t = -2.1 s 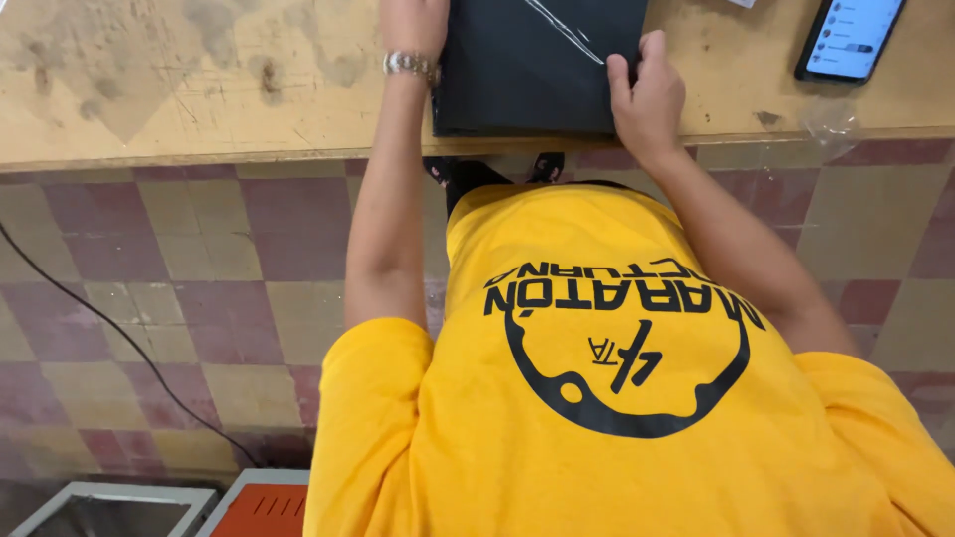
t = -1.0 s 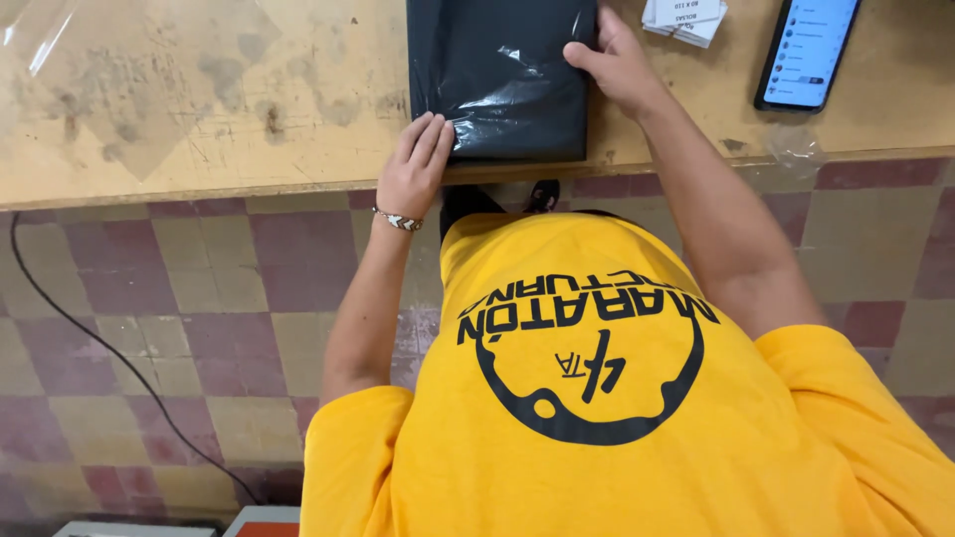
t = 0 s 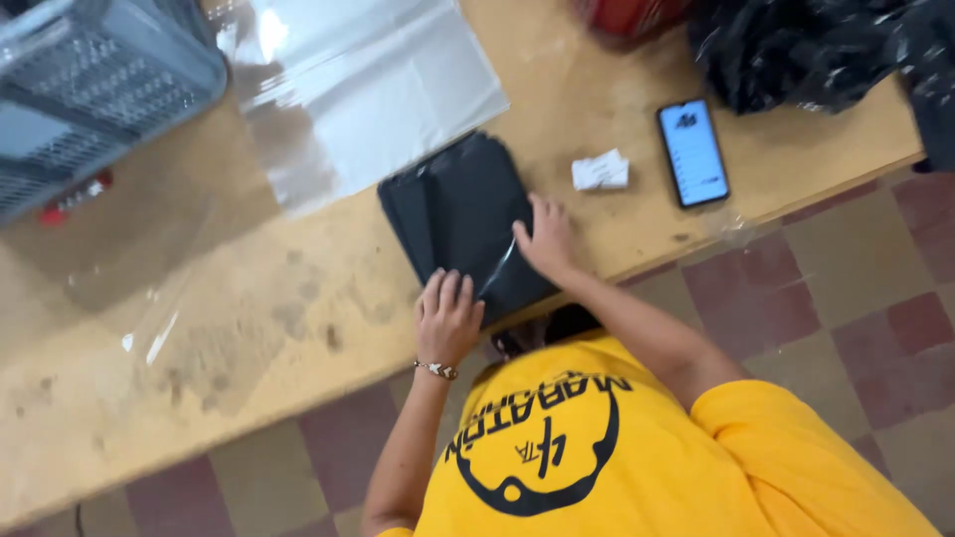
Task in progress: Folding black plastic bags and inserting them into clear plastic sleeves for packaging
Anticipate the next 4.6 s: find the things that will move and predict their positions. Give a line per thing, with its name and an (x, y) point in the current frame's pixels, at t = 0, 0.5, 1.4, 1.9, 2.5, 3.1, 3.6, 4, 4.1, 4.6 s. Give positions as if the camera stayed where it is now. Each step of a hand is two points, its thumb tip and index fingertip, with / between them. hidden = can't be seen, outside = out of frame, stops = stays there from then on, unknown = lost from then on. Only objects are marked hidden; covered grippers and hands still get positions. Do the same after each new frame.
folded black plastic bags: hidden outside outside outside outside outside outside (372, 43) (293, 158) (339, 330)
red plastic basket: (634, 15) (634, 15) outside outside outside outside outside outside outside hidden
left hand: (482, 303)/(468, 280) (508, 173)/(492, 160) outside outside outside outside outside (595, 171)/(576, 72) (286, 330)/(312, 242) (318, 379)/(298, 389)
right hand: (517, 225)/(531, 196) (645, 34)/(639, 29) outside outside outside outside unknown

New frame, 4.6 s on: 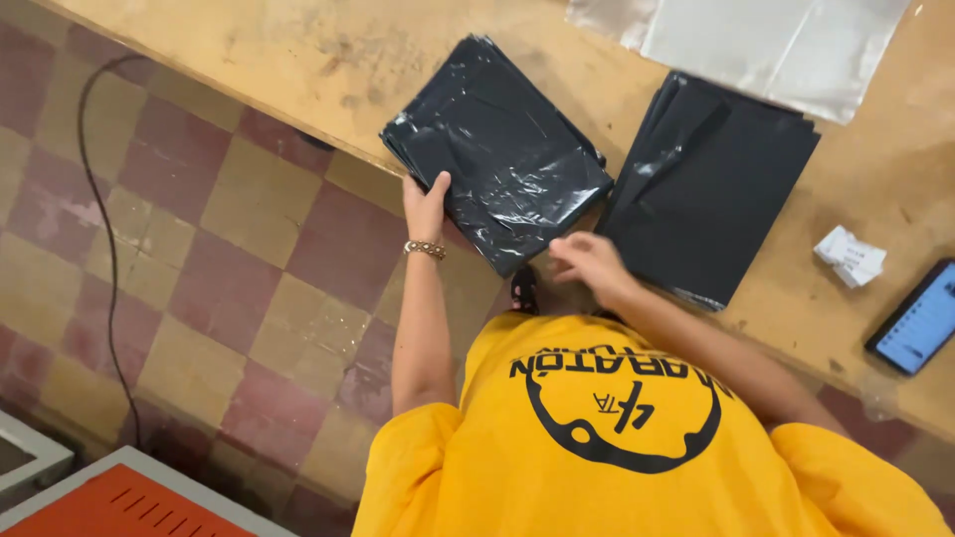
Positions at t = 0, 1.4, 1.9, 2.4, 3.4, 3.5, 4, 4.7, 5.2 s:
folded black plastic bags: (500, 149) (688, 210) (678, 209) (685, 208) (709, 184) (709, 184) hidden hidden hidden
folded black plastic bags: hidden (523, 146) (523, 146) (523, 146) (495, 146) (495, 147) (715, 192) (706, 200) (700, 201)
left hand: (452, 169)/(423, 159) (624, 208)/(612, 203) (612, 218)/(600, 215) (672, 243)/(682, 213) (459, 204)/(454, 214) (464, 191)/(455, 188) (636, 176)/(630, 160) (638, 187)/(612, 193) (595, 261)/(601, 245)
right hand: (551, 236)/(559, 242) (786, 201)/(797, 208) unknown

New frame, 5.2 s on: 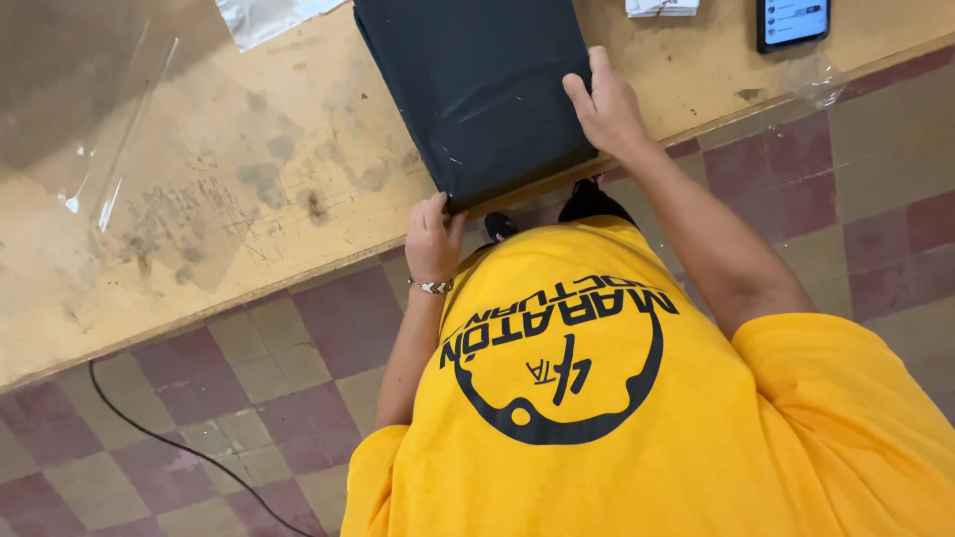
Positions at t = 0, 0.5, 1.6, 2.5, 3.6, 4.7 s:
folded black plastic bags: (477, 82) (472, 75) (481, 54) stops
clear plastic sleeve: (157, 157) (157, 157) (259, 52) outside outside outside
left hand: (459, 208)/(445, 195) (434, 197)/(419, 196) (317, 78)/(313, 86) (509, 74)/(499, 79) (501, 100)/(490, 98) (490, 68)/(476, 83)
right hand: (567, 71)/(578, 64) (557, 60)/(577, 44) (432, 109)/(396, 41) outside (525, 89)/(537, 76) (531, 68)/(539, 64)

